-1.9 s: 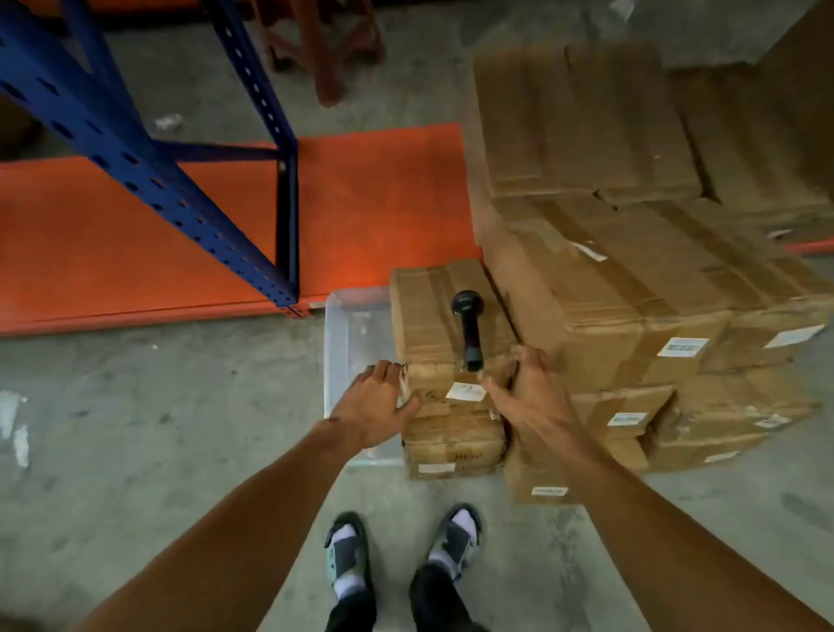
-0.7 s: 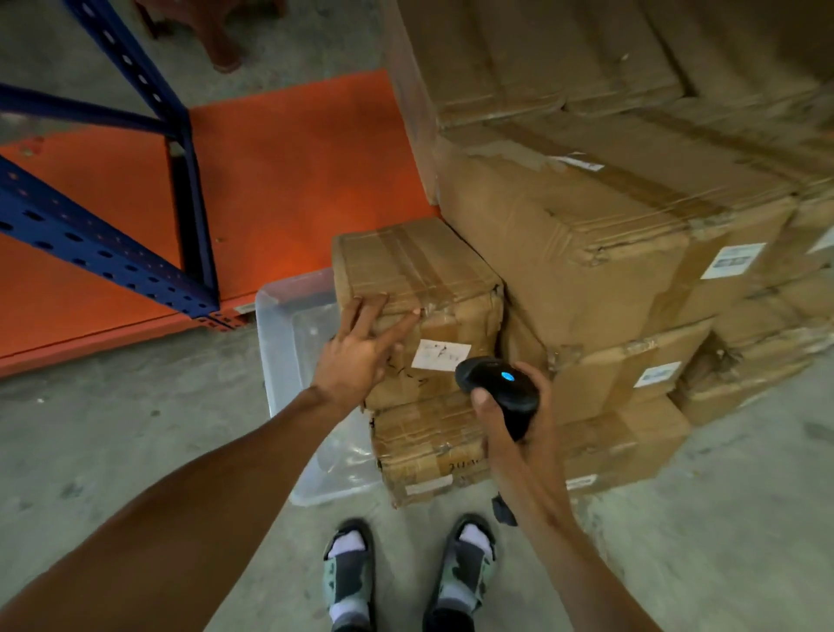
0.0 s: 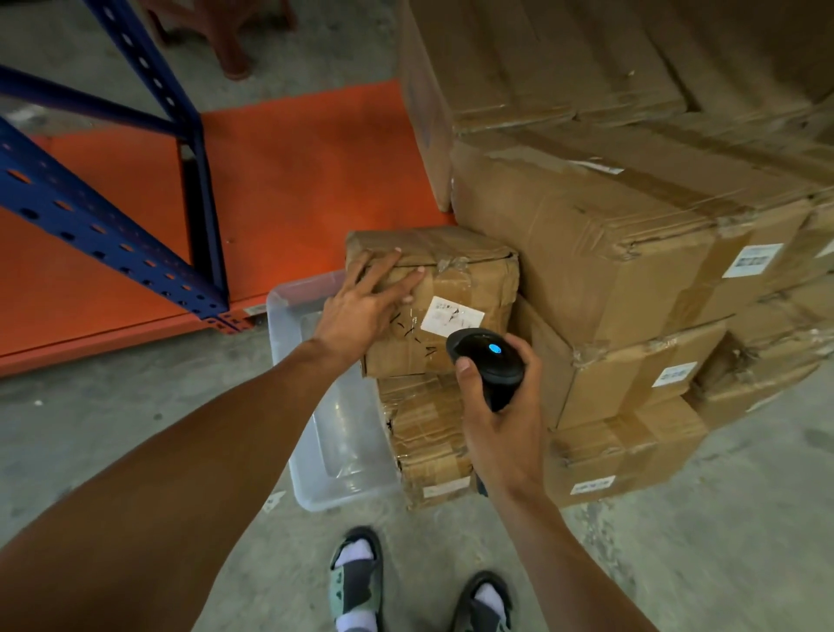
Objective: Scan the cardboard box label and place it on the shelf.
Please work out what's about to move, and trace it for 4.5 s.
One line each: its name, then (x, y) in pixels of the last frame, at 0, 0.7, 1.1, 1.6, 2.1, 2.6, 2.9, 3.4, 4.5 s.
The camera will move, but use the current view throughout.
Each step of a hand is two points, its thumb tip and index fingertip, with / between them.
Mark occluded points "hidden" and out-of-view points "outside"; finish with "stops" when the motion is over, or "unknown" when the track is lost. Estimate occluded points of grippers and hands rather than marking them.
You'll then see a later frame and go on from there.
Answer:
black handheld barcode scanner: (490, 378) (483, 391) (486, 390) (495, 391) (493, 389) (486, 386) (497, 408) stops
small cardboard box with slanted white label: (433, 300) (437, 308) (436, 309) (427, 309) (379, 335) (379, 337) (371, 337) (374, 334) hidden
left hand: (393, 305)/(415, 268) (412, 315)/(425, 278) (409, 314)/(422, 276) (388, 319)/(406, 280) (298, 388)/(339, 359) (310, 385)/(346, 354) (330, 387)/(328, 352) (336, 335)/(313, 311) unknown
right hand: (467, 362)/(502, 334) (457, 379)/(491, 352) (462, 382)/(497, 352) (470, 406)/(509, 358) (476, 399)/(503, 364) (464, 388)/(510, 355) (401, 326)/(449, 305) (402, 336)/(431, 300) unknown

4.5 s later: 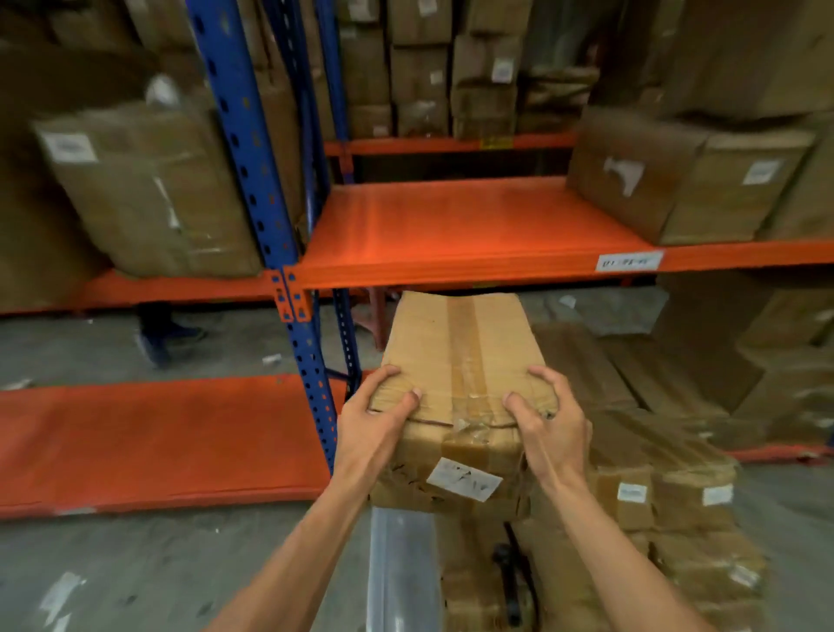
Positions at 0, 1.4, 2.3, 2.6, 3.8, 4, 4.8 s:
black handheld barcode scanner: (509, 577) hidden hidden hidden (506, 565) (511, 569) (502, 558)
small cardboard box with slanted white label: (456, 397) (342, 187) (342, 181) (343, 190) hidden hidden hidden
small cardboard box marked 7490: (476, 580) (476, 580) (476, 580) (476, 580) (476, 580) (476, 580) (483, 518)
left hand: (418, 391)/(404, 370) (329, 233)/(313, 191) (329, 216)/(315, 184) (352, 287)/(328, 276) (473, 604)/(461, 579) (471, 615)/(461, 576) (463, 507)/(465, 495)
right hand: (508, 397)/(522, 369) (358, 238)/(364, 200) (359, 224)/(364, 184) (394, 294)/(405, 261) (485, 560)/(513, 537) (498, 562)/(514, 538) (486, 543)/(503, 529)

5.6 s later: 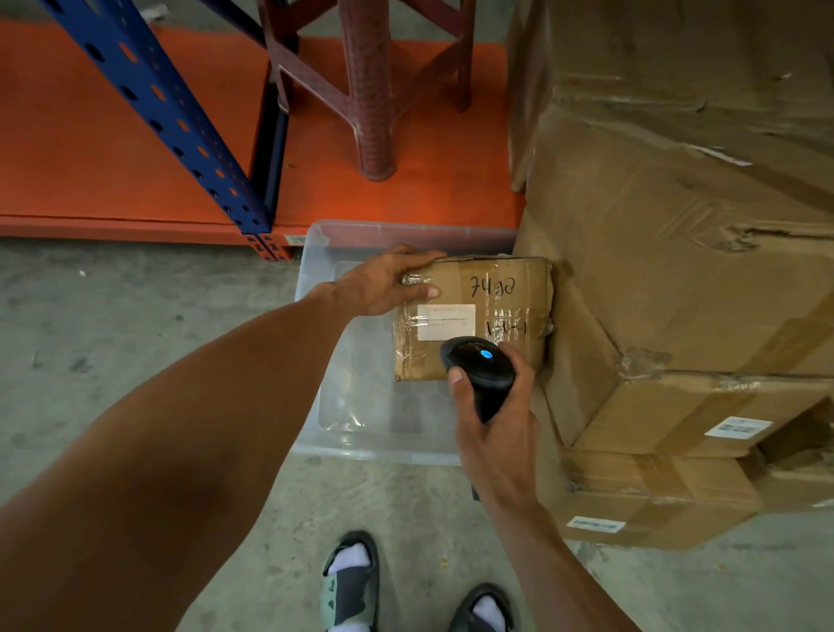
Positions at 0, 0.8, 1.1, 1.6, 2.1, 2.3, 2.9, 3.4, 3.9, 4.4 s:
black handheld barcode scanner: (483, 381) (478, 374) (522, 357) outside (789, 211) (820, 173) (821, 205) stops
small cardboard box marked 7490: (472, 315) (472, 322) (468, 321) (463, 312) (463, 319) (468, 323) (452, 359) (429, 380) (421, 428) (438, 130)
left hand: (434, 291)/(438, 253) (435, 301)/(439, 261) (437, 296)/(439, 258) (425, 267)/(434, 250) (429, 276)/(432, 266) (424, 284)/(442, 258) (428, 383)/(424, 336) (399, 397)/(386, 353) (399, 433)/(370, 383) unknown
right hand: (455, 373)/(496, 342) (445, 377)/(493, 338) (491, 361)/(541, 320) outside (744, 168)/(817, 136) (766, 149)/outside (490, 324)/(517, 319) (447, 409)/(484, 375) (452, 442)/(488, 401) unknown

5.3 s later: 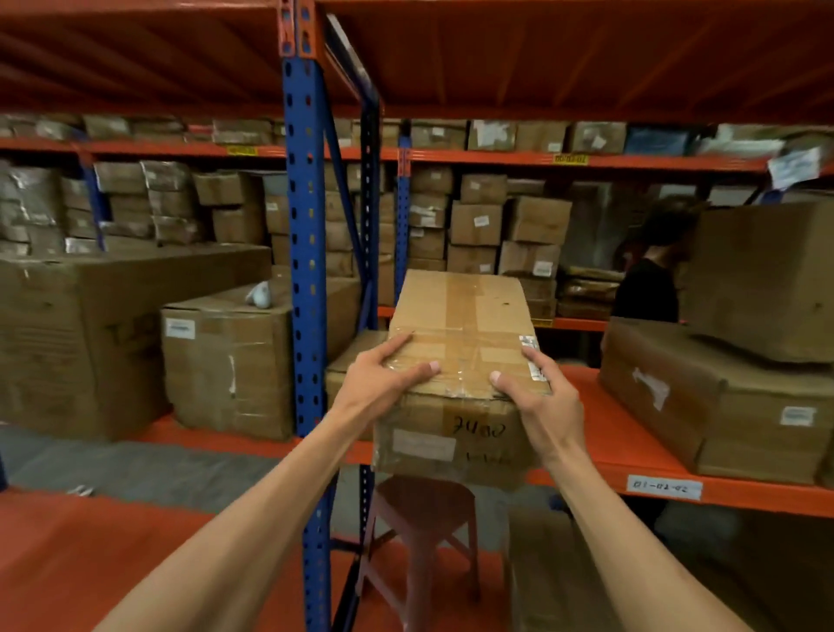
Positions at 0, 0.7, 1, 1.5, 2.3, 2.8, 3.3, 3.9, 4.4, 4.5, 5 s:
small cardboard box marked 7490: (459, 378) (376, 324) (366, 322) (370, 318) (384, 338) hidden hidden hidden hidden hidden hidden
left hand: (438, 363)/(412, 329) (357, 285)/(360, 300) (363, 288)/(359, 294) (376, 293)/(369, 271) (444, 543)/(422, 524) outside outside outside outside stops
right hand: (498, 375)/(518, 343) (402, 289)/(415, 287) (387, 302)/(403, 280) (391, 311)/(405, 287) (546, 540)/(567, 517) outside outside outside outside outside outside

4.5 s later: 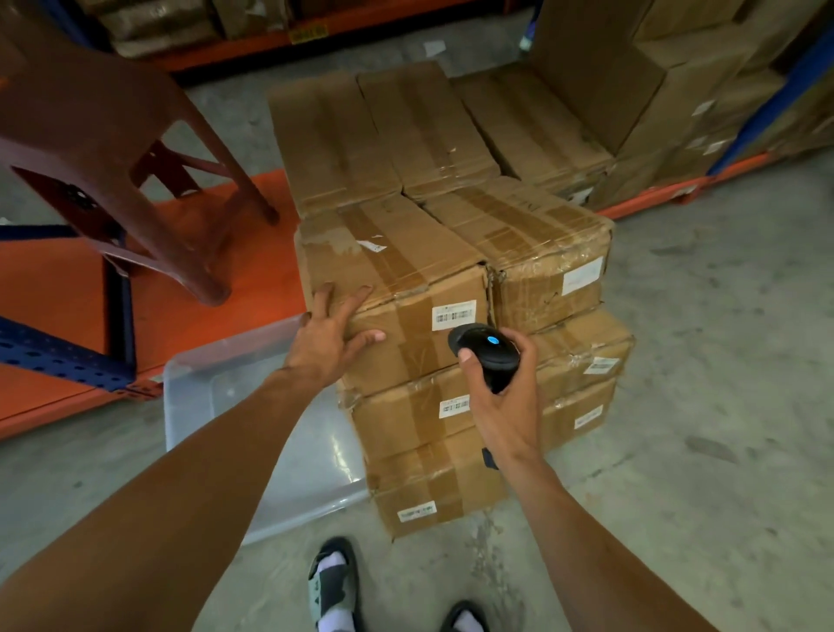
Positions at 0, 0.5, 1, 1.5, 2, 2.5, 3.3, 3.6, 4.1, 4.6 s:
black handheld barcode scanner: (490, 362) (494, 358) (493, 359) (468, 363) (432, 329) (431, 338) stops
long cardboard box with barcode and torn sticker: (394, 293) (394, 293) (394, 293) (329, 307) (334, 308) (332, 309) (338, 312) (330, 315) (269, 295) hidden
left hand: (382, 333)/(367, 288) (380, 332)/(367, 287) (376, 331)/(367, 287) (260, 358)/(267, 312) (257, 359)/(264, 313) (258, 360)/(262, 310) (261, 314)/(248, 294) (247, 305)/(230, 287) outside unknown
right hand: (463, 348)/(496, 326) (466, 350)/(502, 327) (462, 355)/(502, 328) (449, 359)/(480, 331) (427, 343)/(452, 312) (384, 302)/(426, 276) (334, 295)/(363, 265) (343, 291)/(355, 257) (298, 249)/(329, 173) unknown

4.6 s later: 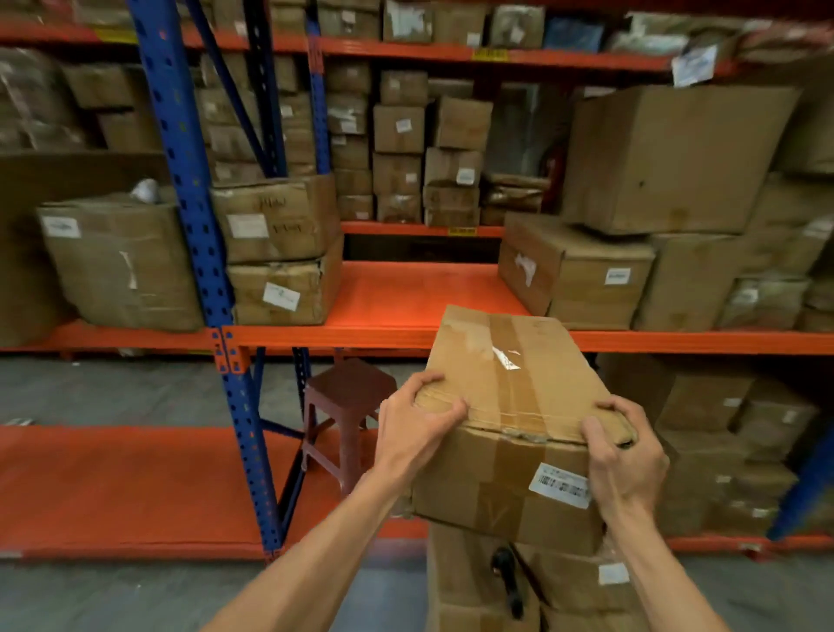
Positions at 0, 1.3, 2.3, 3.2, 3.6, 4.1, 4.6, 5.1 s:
black handheld barcode scanner: (508, 577) (508, 577) (508, 577) (508, 577) (508, 577) (506, 571) (532, 615) outside
long cardboard box with barcode and torn sticker: (511, 427) (375, 277) (380, 271) (376, 275) hidden hidden hidden hidden
left hand: (464, 400)/(448, 377) (354, 291)/(349, 269) (358, 290)/(355, 259) (443, 479)/(428, 465) (476, 580)/(456, 559) (483, 605)/(467, 583) (477, 606)/(468, 584) (476, 608)/(470, 582)
right hand: (591, 420)/(592, 400) (396, 287)/(414, 262) (393, 291)/(407, 264) (493, 471)/(515, 467) (515, 560)/(538, 555) (493, 571)/(515, 559) (515, 625)/(540, 584) outside

